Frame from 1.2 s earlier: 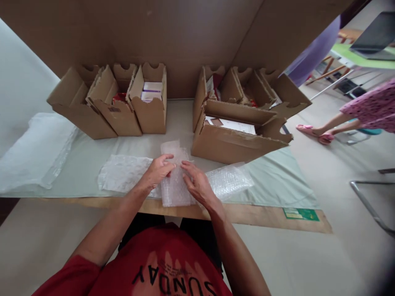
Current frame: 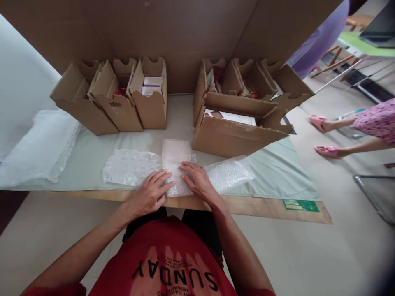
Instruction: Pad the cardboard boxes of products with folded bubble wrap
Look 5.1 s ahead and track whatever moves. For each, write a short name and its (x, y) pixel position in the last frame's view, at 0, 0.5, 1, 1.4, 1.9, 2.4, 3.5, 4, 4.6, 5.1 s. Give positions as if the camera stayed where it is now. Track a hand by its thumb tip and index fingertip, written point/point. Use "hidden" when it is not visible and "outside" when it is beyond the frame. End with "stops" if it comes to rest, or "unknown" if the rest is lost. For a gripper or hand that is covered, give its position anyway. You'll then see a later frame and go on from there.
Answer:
small folded bubble wrap sheet: (177, 166) (175, 160) (175, 156) (176, 154) (171, 157) (174, 168) (175, 161) (173, 162) (174, 168) (175, 173)
long large-bubble plastic sheet: (131, 168) (131, 168) (129, 169) (106, 174) (86, 172) stops
left hand: (160, 194)/(175, 186) (164, 173)/(166, 177) (159, 181)/(159, 161) (117, 172)/(112, 165) (152, 183)/(157, 165) (158, 188)/(170, 184) (164, 167)/(165, 164) (166, 174)/(164, 158) (165, 165)/(164, 167) (166, 168)/(161, 156)
right hand: (183, 175)/(176, 168) (202, 168)/(195, 165) (187, 164)/(186, 163) (188, 162)/(187, 162) (177, 176)/(173, 175) (206, 178)/(203, 172) (186, 173)/(187, 163) (177, 175)/(169, 172) (180, 169)/(179, 159) (180, 172)/(179, 169)

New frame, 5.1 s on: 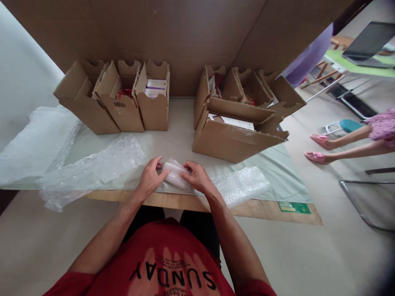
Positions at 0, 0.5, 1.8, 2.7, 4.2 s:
small folded bubble wrap sheet: (177, 174) (184, 184) (292, 115) (264, 124) hidden
left hand: (167, 169)/(163, 157) (175, 190)/(185, 165) (174, 183)/(175, 179) (173, 184)/(176, 181) (216, 142)/(205, 123)
right hand: (181, 173)/(180, 170) (182, 193)/(182, 168) (308, 113)/(307, 117) (265, 129)/(270, 126) (255, 149)/(258, 137)

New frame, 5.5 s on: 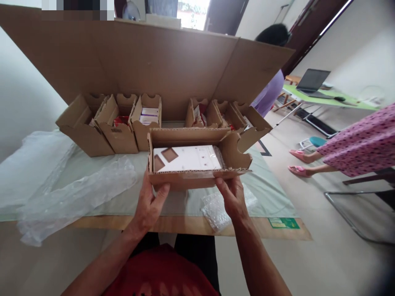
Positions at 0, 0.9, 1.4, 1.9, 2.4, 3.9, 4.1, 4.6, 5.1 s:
cardboard box with white and brown product: (194, 161) (171, 168) (175, 150) (177, 136) (178, 125) (177, 117) stops
cardboard box with white and purple products: (148, 121) (148, 121) (148, 121) (148, 121) (148, 121) (148, 121) (146, 123) (160, 159) (178, 173)
left hand: (166, 183)/(157, 160) (160, 199)/(150, 184) (168, 185)/(157, 170) (168, 163)/(164, 152) (170, 146)/(165, 141) (116, 196)/(115, 186) (116, 195)/(113, 185) (115, 196)/(112, 187) (136, 170)/(144, 161)
right hand: (215, 176)/(215, 164) (191, 169)/(193, 155) (189, 170)/(187, 157) (186, 168)/(183, 166) (180, 174)/(176, 171) (150, 133)/(149, 117) (151, 127)/(149, 125) (184, 176)/(183, 178) (205, 205)/(212, 186)

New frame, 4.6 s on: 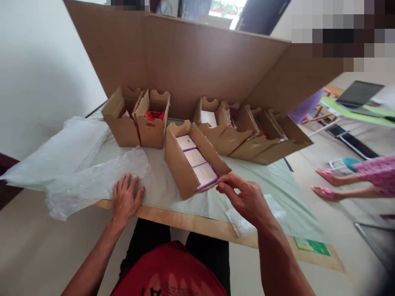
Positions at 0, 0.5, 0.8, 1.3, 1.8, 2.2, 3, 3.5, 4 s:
rectangular bubble wrap sheet: (255, 215) (255, 215) (255, 215) (255, 215) (255, 215) (255, 215) (230, 239) (232, 237) (236, 202)
cardboard box with white and purple products: (194, 160) (209, 177) (211, 173) (214, 172) (228, 161) (236, 157) stops
left hand: (142, 188)/(139, 178) (169, 167)/(173, 159) (174, 172)/(179, 160) (176, 182)/(177, 167) (192, 168)/(191, 156) (196, 171)/(187, 159) (215, 227)/(215, 227) (220, 228)/(218, 216) (215, 206)/(210, 202)
right hand: (220, 181)/(218, 184) (237, 215)/(244, 197) (226, 199)/(233, 185) (229, 193)/(231, 183) (239, 181)/(243, 172) (272, 192)/(275, 183) (256, 221)/(253, 221) (266, 223)/(265, 224) (287, 207)/(290, 206)

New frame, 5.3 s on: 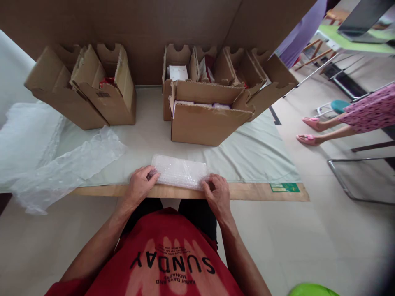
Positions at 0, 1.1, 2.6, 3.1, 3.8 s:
rectangular bubble wrap sheet: (180, 172) (185, 169) (182, 172) (185, 174) (191, 168)
left hand: (157, 173)/(157, 172) (172, 179)/(174, 165) (159, 166)/(156, 165) (162, 170)/(160, 170) (155, 158)/(153, 151)
right hand: (203, 180)/(204, 183) (197, 177)/(195, 165) (200, 170)/(200, 168) (201, 171)/(199, 165) (213, 163)/(215, 164)

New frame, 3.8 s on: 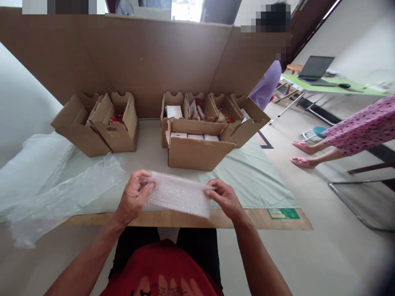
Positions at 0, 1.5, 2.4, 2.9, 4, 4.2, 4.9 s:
rectangular bubble wrap sheet: (179, 194) (203, 139) (197, 136) (178, 145) (142, 167) (134, 161) (143, 135)
cardboard box with white and purple products: (198, 145) (198, 145) (197, 146) (178, 156) (144, 174) (137, 167) (143, 142)
left hand: (151, 184)/(150, 177) (189, 132)/(196, 135) unknown
right hand: (205, 189)/(207, 189) (220, 132)/(213, 132) (217, 156)/(221, 145) (199, 164)/(203, 153) (169, 165)/(167, 149) (160, 151)/(161, 135) (164, 155)/(161, 153)

